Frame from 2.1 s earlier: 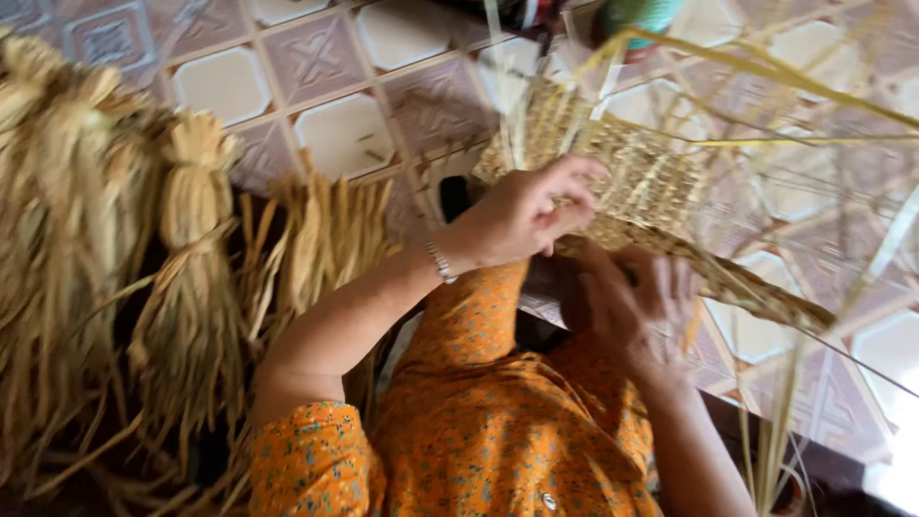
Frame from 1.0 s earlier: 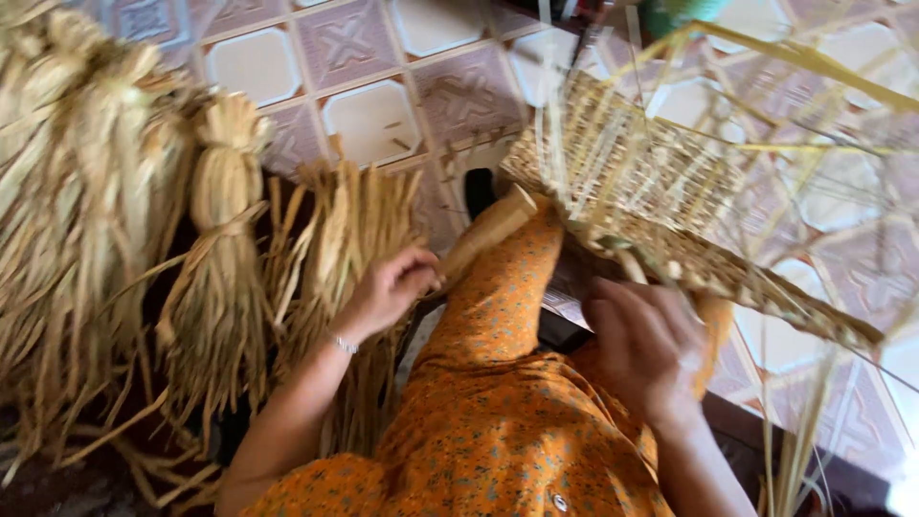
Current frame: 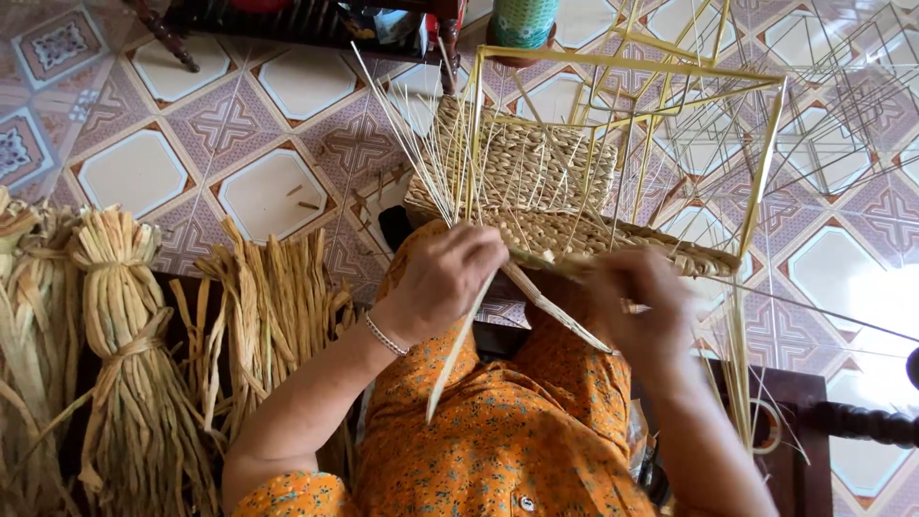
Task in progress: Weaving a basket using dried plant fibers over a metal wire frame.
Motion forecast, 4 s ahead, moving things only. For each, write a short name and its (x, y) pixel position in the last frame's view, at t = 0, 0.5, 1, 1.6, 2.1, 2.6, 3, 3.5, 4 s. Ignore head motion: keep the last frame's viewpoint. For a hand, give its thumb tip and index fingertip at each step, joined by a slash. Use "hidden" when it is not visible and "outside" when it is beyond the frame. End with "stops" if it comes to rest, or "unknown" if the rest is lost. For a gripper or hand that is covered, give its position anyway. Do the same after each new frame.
partly woven basket on yellow wire frame: (567, 180) (571, 179) (584, 179) (579, 177) (590, 178) (589, 180) (587, 179) (585, 180) (580, 184)
dried plant fiber strand: (553, 267) (640, 291) (619, 337) (651, 355) (713, 303) (632, 276) (617, 281) (601, 307) (583, 312)
left hand: (503, 251)/(500, 252) (503, 270)/(491, 273) (520, 225)/(524, 198) (519, 232)/(515, 227) (528, 261)/(562, 240) (559, 271)/(545, 262) (539, 262)/(538, 262) (553, 237)/(552, 232) (547, 253)/(552, 258)
right hand: (592, 270)/(601, 262) (514, 258)/(536, 253) (529, 295)/(545, 265) (551, 297)/(551, 272) (596, 269)/(596, 258) (598, 259)/(605, 258) (570, 256)/(597, 257) (590, 292)/(601, 284) (579, 322)/(586, 301)

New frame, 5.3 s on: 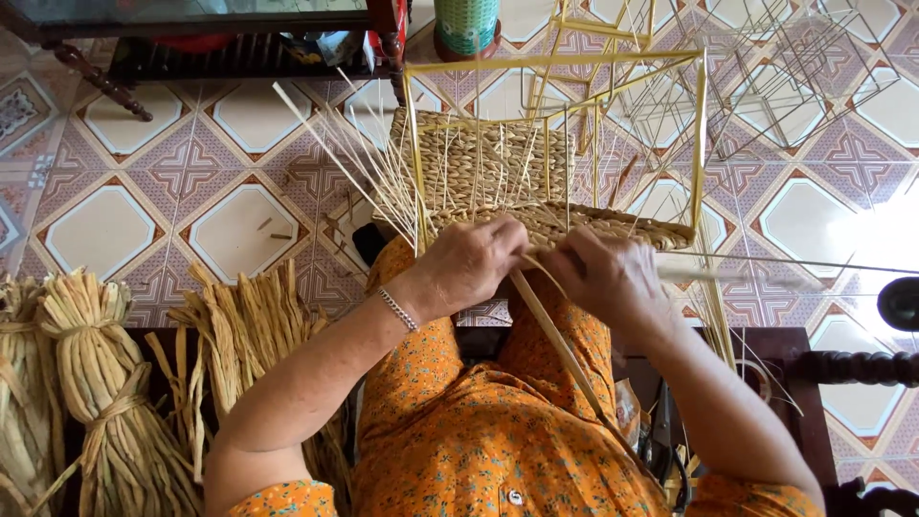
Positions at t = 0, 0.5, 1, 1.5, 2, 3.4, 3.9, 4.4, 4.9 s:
dried plant fiber strand: (560, 345) (576, 296) (588, 281) (583, 281) (583, 279) (535, 311) (573, 314) (572, 312) (579, 313)
left hand: (525, 261)/(517, 251) (521, 244)/(512, 224) (540, 246)/(527, 228) (535, 232)/(537, 226) (541, 272)/(543, 237) (482, 263)/(501, 255) (486, 259)/(508, 242) (498, 271)/(506, 255) (498, 271)/(510, 255)
right hand: (551, 254)/(568, 259) (526, 293)/(538, 264) (563, 239)/(577, 230) (573, 218)/(562, 203) (561, 220)/(548, 212) (530, 333)/(529, 326) (587, 258)/(575, 227) (531, 245)/(532, 242) (576, 226)/(581, 192)

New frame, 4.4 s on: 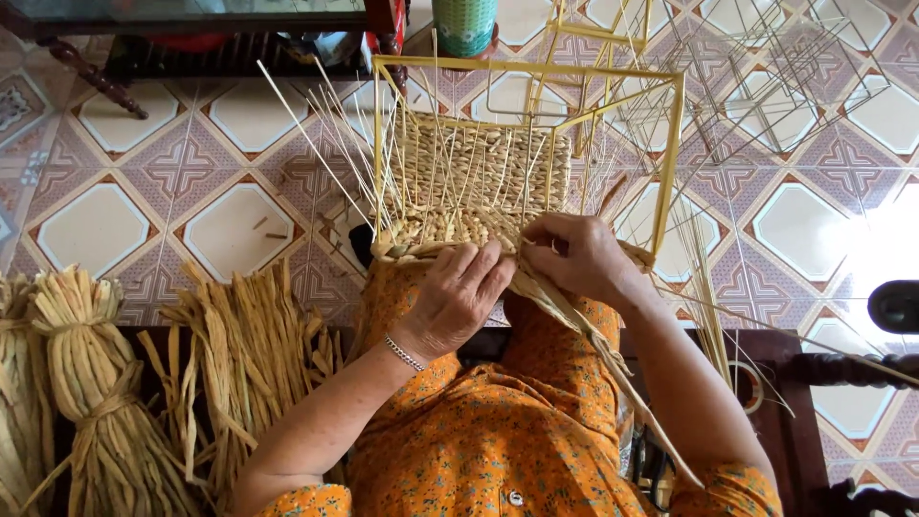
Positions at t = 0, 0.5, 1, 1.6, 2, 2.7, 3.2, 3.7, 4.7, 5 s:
partly woven basket on yellow wire frame: (503, 175) (506, 174) (502, 176) (481, 182) (457, 173) (475, 175) (491, 182) (495, 186) (498, 188) (504, 187)
long flat dried plant fiber strand: hidden hidden hidden hidden (356, 344) (372, 311) (658, 249) (570, 306) (556, 315) (576, 375)
left hand: (498, 275)/(506, 259) (498, 275)/(511, 258) (505, 281)/(513, 256) (261, 302)/(263, 295) (279, 337)/(278, 351) (373, 329)/(371, 310) (490, 294)/(506, 268) (502, 292)/(513, 273) (512, 298)/(529, 277) (507, 310)/(512, 295)
right hand: (531, 249)/(531, 246) (575, 230)/(581, 197) (575, 206)/(588, 176) (583, 187)/(586, 158) (576, 185)/(593, 141) (550, 234)/(550, 222) (878, 214)/(844, 199) (884, 327)/(888, 308) (535, 285)/(536, 275) (523, 271)/(524, 255)

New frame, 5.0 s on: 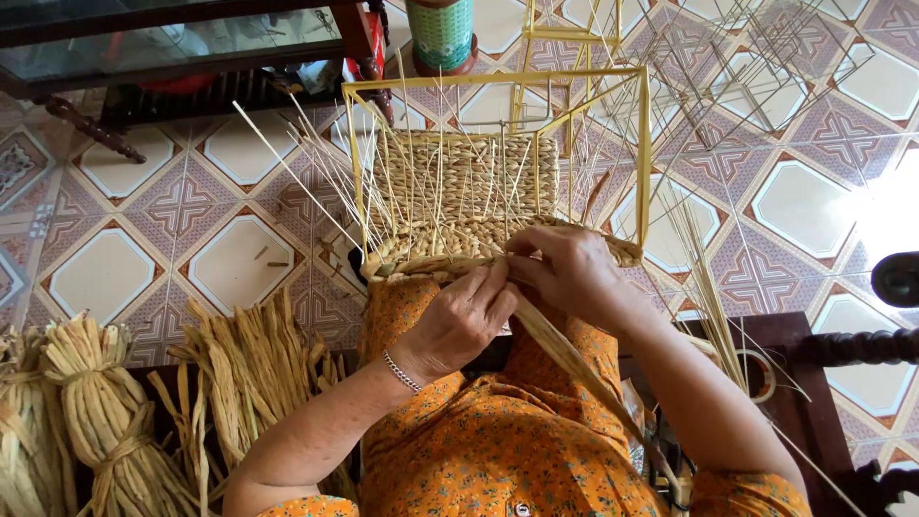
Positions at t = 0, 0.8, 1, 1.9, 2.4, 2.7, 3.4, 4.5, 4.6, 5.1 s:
long flat dried plant fiber strand: (574, 362) (608, 327) (673, 246) (573, 275) (543, 292) (536, 293) (575, 330) (577, 319) (577, 320) (572, 300)
left hand: (501, 305)/(504, 289) (509, 245)/(499, 235) (521, 239)/(506, 241) (522, 267)/(533, 239) (540, 254)/(523, 242) (540, 248)/(554, 216) (536, 246)/(577, 194) (563, 235)/(550, 236) (562, 244)/(550, 241) (568, 254)/(562, 226)
right hand: (513, 264)/(512, 248) (531, 262)/(529, 241) (543, 244)/(530, 233) (552, 264)/(560, 235) (556, 290)/(557, 283) (544, 301)/(544, 292) (590, 239)/(594, 244) (586, 254)/(588, 252) (585, 244)/(588, 242) (554, 330)/(560, 323)

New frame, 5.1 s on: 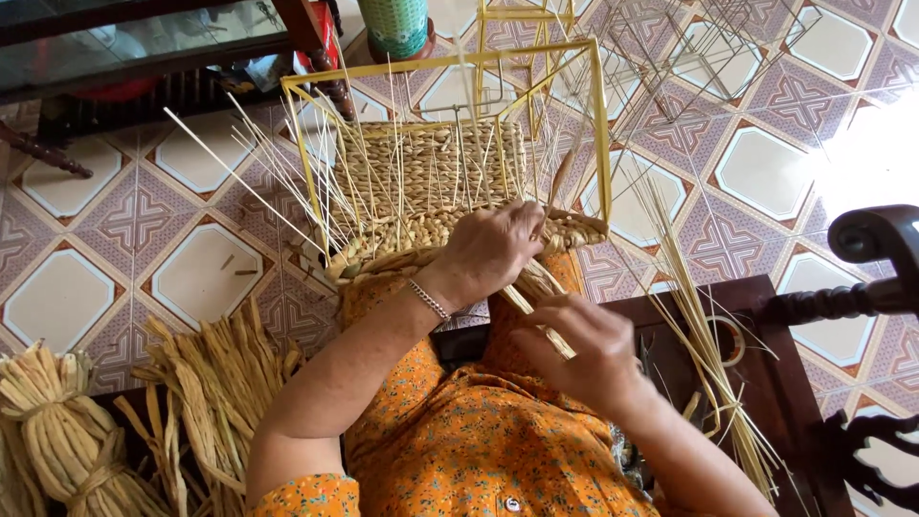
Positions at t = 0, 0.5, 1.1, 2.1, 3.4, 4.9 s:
long flat dried plant fiber strand: (546, 292) (544, 291) (566, 255) (636, 318) (620, 320) (644, 332)
left hand: (540, 245)/(531, 217) (544, 252)/(540, 232) (556, 271)/(532, 249) (542, 240)/(558, 217) (468, 259)/(472, 244) (498, 249)/(495, 234)
right hand: (528, 324)/(534, 317) (556, 318)/(549, 292) (582, 250)/(594, 247) (538, 276)/(553, 294) (498, 256)/(503, 244) (556, 271)/(558, 268)

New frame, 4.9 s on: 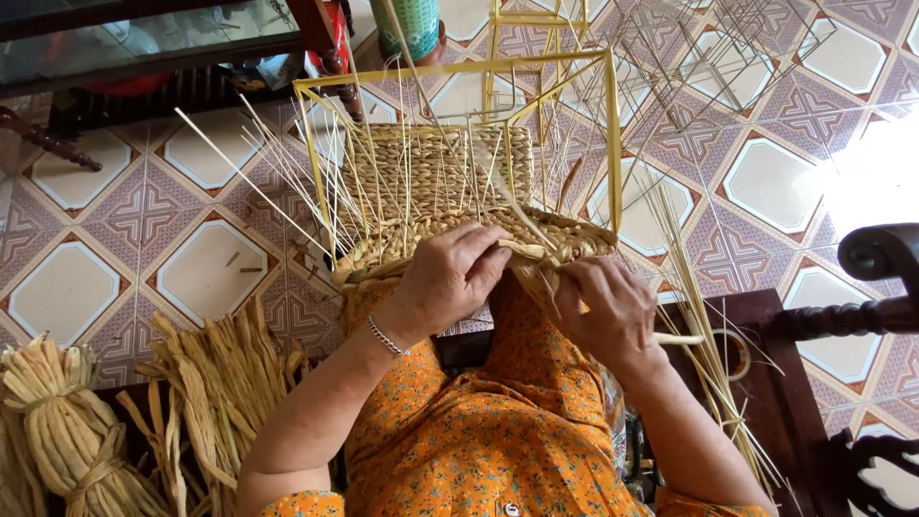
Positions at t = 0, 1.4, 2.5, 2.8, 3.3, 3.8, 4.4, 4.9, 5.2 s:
long flat dried plant fiber strand: (653, 337) (682, 312) (678, 309) (673, 331) (666, 317) (604, 291) (635, 309) (611, 327) (573, 295)
left hand: (508, 252)/(505, 237) (523, 278)/(520, 277) (530, 256)/(526, 242) (534, 239)/(534, 180) (537, 252)/(540, 248) (531, 280)/(566, 237) (554, 262)/(553, 244) (554, 266)/(531, 256) (546, 274)/(549, 262)
right hand: (565, 275)/(567, 272) (565, 267)/(575, 254) (537, 246)/(534, 222) (557, 257)/(559, 244) (577, 323)/(588, 319) (609, 298)/(617, 298) (611, 247)/(625, 243) (585, 279)/(598, 269) (562, 267)/(595, 276)

